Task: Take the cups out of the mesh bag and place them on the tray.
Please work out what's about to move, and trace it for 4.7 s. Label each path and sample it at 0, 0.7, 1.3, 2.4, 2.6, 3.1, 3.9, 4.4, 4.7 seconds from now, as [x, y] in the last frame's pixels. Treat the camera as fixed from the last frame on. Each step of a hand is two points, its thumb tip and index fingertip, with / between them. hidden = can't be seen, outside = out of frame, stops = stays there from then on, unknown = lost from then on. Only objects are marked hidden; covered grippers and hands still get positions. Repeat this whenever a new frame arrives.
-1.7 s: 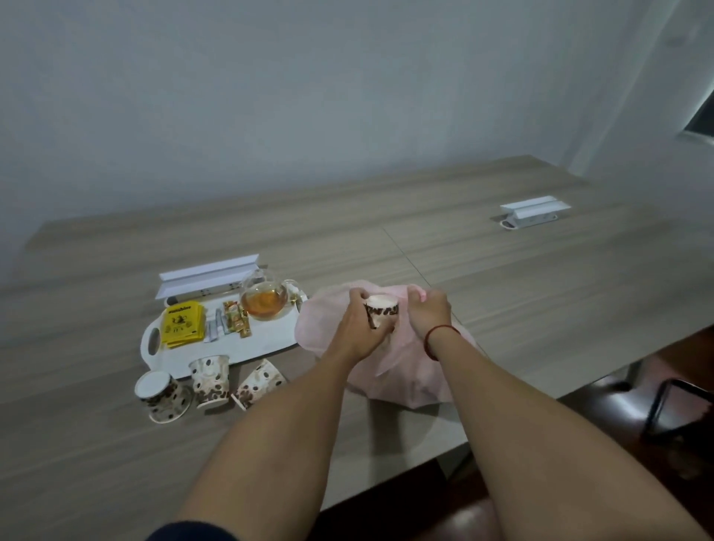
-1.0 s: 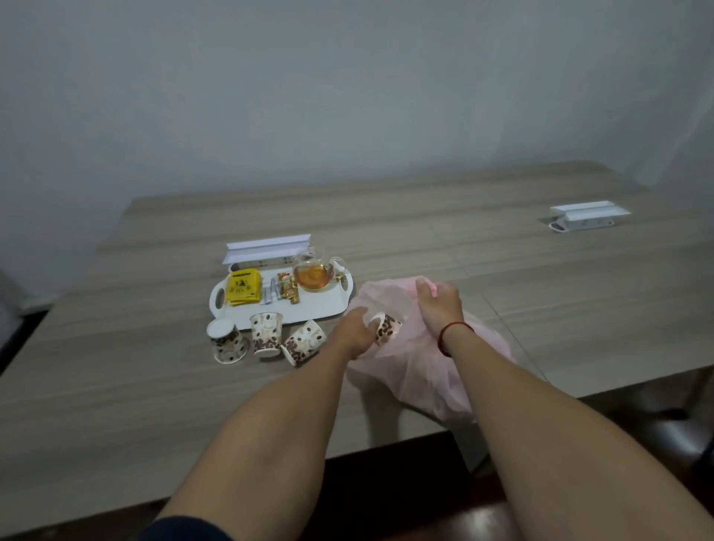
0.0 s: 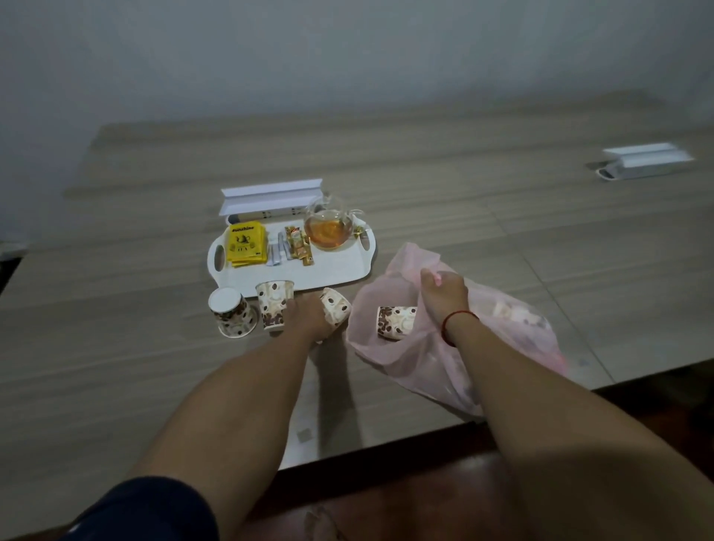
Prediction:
pink translucent bag: [435, 340] [451, 340] [446, 338] [392, 307] [379, 307] [380, 307] [399, 318] [392, 317] [391, 318]
patterned paper cup: [332, 308] [406, 303] [397, 310] hidden hidden hidden hidden hidden hidden
patterned paper cup: [274, 303] [274, 303] [274, 303] [274, 303] [274, 303] [282, 308] [381, 279] [349, 287] [349, 287]
left hand: [333, 325]/[316, 299] [409, 317]/[401, 323] [369, 298]/[372, 305] [298, 275]/[305, 304] [275, 286]/[276, 303] [283, 289]/[276, 283] [369, 291]/[370, 289] [288, 277]/[276, 272] [254, 293]/[237, 277]
right hand: [430, 272]/[431, 292] [440, 263]/[444, 283] [447, 265]/[455, 286] [431, 227]/[431, 237] [430, 232]/[431, 245] [421, 239]/[422, 253] [421, 240]/[415, 263] [413, 254]/[414, 265] [399, 252]/[403, 265]

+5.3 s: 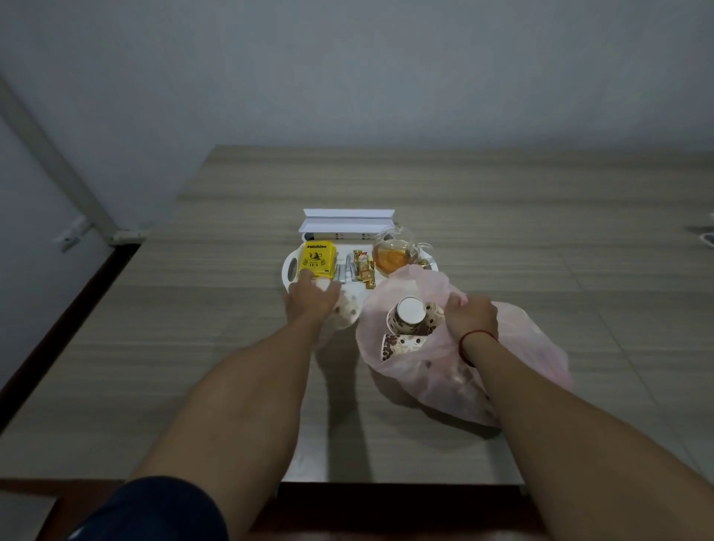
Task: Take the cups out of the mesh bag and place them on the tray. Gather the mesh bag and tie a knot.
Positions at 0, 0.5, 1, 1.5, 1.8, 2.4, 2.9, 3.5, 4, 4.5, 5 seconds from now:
pink translucent bag: [446, 355] [457, 359] [464, 362] [403, 355] [366, 340] [358, 288] [352, 337] [343, 325] [349, 320] [338, 337] [334, 333]
patterned paper cup: [344, 307] [412, 315] [426, 322] hidden hidden hidden hidden hidden hidden hidden hidden
left hand: [335, 282]/[313, 276] [436, 331]/[420, 335] [379, 350]/[370, 343] [324, 268]/[318, 266] [287, 260]/[283, 266] [241, 226]/[248, 237] [255, 268]/[254, 278] [201, 267]/[199, 270] [238, 289]/[242, 285] [315, 306]/[287, 304] [286, 300]/[271, 287]
right hand: [459, 295]/[458, 309] [483, 287]/[478, 304] [508, 299]/[507, 322] [474, 290]/[479, 292] [441, 273]/[436, 278] [470, 239]/[459, 258] [399, 259]/[426, 254] [458, 259]/[459, 268] [386, 253]/[436, 278] [372, 310]/[381, 302] [377, 328]/[378, 314]

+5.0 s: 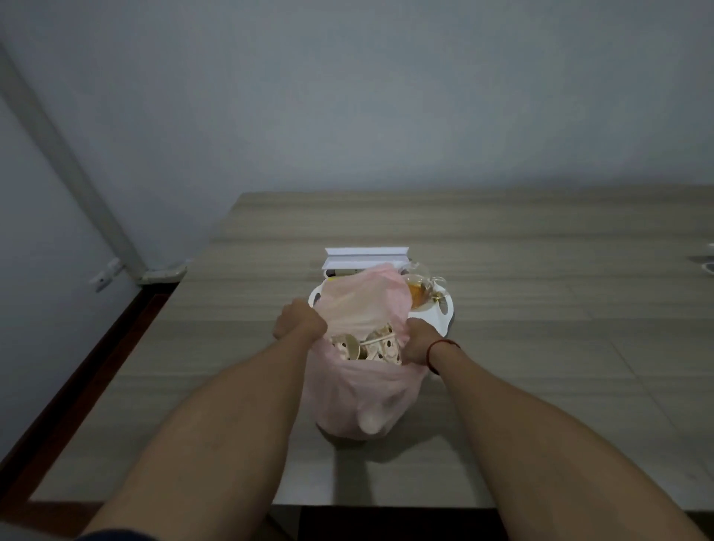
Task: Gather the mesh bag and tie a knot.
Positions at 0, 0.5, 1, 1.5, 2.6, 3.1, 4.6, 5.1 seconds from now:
pink translucent bag: [364, 359] [369, 356] [376, 368] [370, 381] [377, 366] [382, 379] [381, 388] [378, 394]
left hand: [321, 329]/[306, 318] [308, 312]/[317, 306] [305, 307]/[308, 313] [291, 315]/[298, 330] [296, 307]/[300, 329] [340, 321]/[341, 340] [336, 317]/[352, 320] [345, 319]/[335, 332]
right hand: [402, 354]/[402, 341] [428, 311]/[422, 306] [455, 304]/[443, 330] [433, 312]/[428, 338] [465, 315]/[446, 334] [439, 319]/[421, 338] [439, 300]/[407, 325] [452, 325]/[426, 335]

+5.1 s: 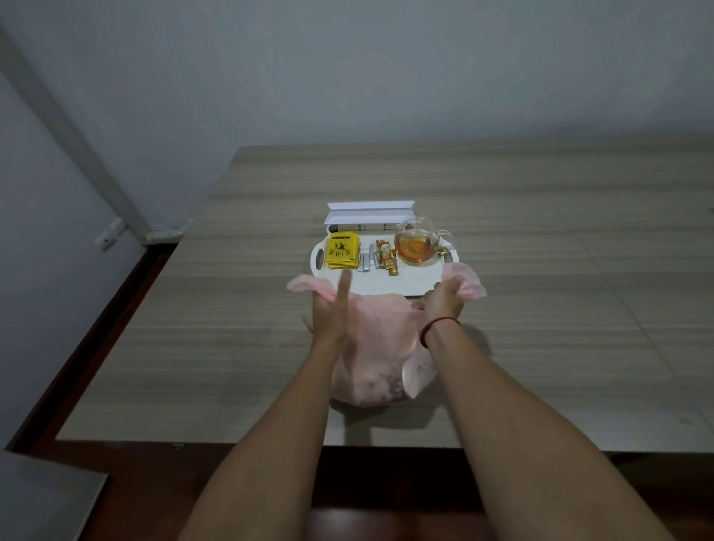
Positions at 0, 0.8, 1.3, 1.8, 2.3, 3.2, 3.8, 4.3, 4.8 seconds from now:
pink translucent bag: [379, 344] [386, 340] [390, 347] [386, 352] [387, 355] [382, 360] [381, 356] [379, 349] [379, 343]
left hand: [345, 269]/[337, 285] [355, 267]/[388, 277] [392, 276]/[378, 266] [383, 287]/[384, 293] [384, 287]/[384, 288] [382, 306]/[369, 299] [381, 286]/[384, 288] [342, 300]/[342, 316] [361, 289]/[358, 296]
right hand: [456, 276]/[429, 287] [419, 265]/[403, 285] [392, 281]/[387, 291] [376, 284]/[377, 270] [385, 284]/[376, 287] [397, 285]/[380, 299] [404, 275]/[394, 290] [425, 288]/[410, 303] [421, 284]/[407, 306]

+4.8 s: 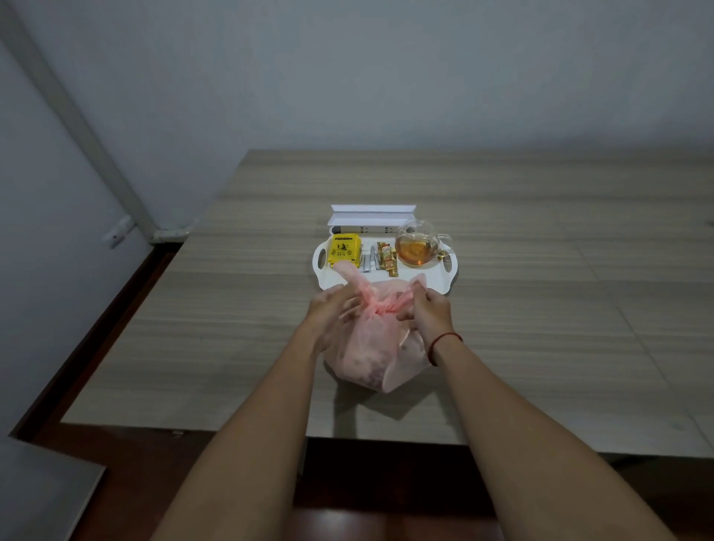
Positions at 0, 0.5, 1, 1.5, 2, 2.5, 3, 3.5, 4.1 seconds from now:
pink translucent bag: [376, 337] [383, 345] [389, 337] [393, 346] stops
left hand: [360, 285]/[357, 293] [393, 287]/[370, 289] [363, 286]/[383, 293] [388, 301]/[402, 304] [394, 301]/[404, 305] [389, 287]/[402, 300] [394, 296]/[408, 305] [403, 307]/[411, 313] [395, 306]/[394, 302]
right hand: [418, 282]/[404, 302] [408, 282]/[395, 302] [421, 283]/[410, 299] [406, 297]/[401, 301] [393, 290]/[394, 307] [410, 285]/[397, 303] stops

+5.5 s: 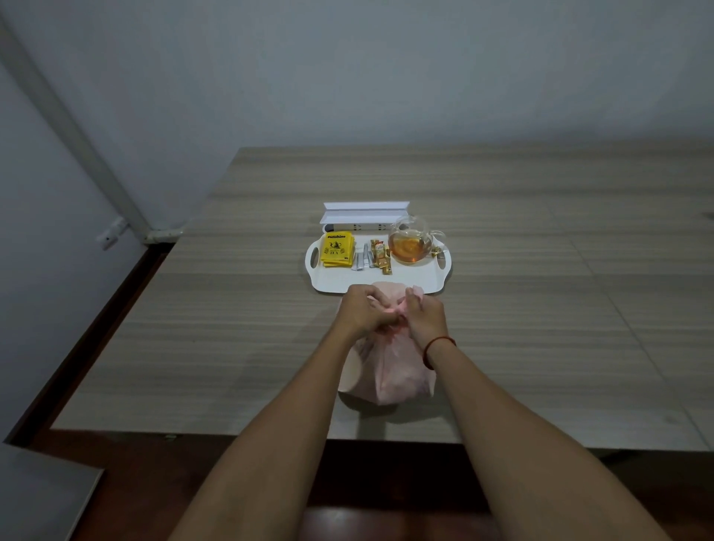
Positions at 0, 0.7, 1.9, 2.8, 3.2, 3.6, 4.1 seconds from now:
pink translucent bag: [388, 352] [390, 354] [383, 354] [392, 347] [371, 284] [228, 313] outside
left hand: [401, 317]/[390, 308] [389, 299]/[391, 313] [368, 334]/[366, 311] [382, 312]/[377, 319] [360, 249]/[354, 259] [195, 276]/[195, 286] outside
right hand: [410, 289]/[399, 304] [404, 280]/[400, 303] [404, 322]/[400, 322] [424, 307]/[410, 311] [398, 243]/[388, 250] [234, 263]/[233, 273] outside

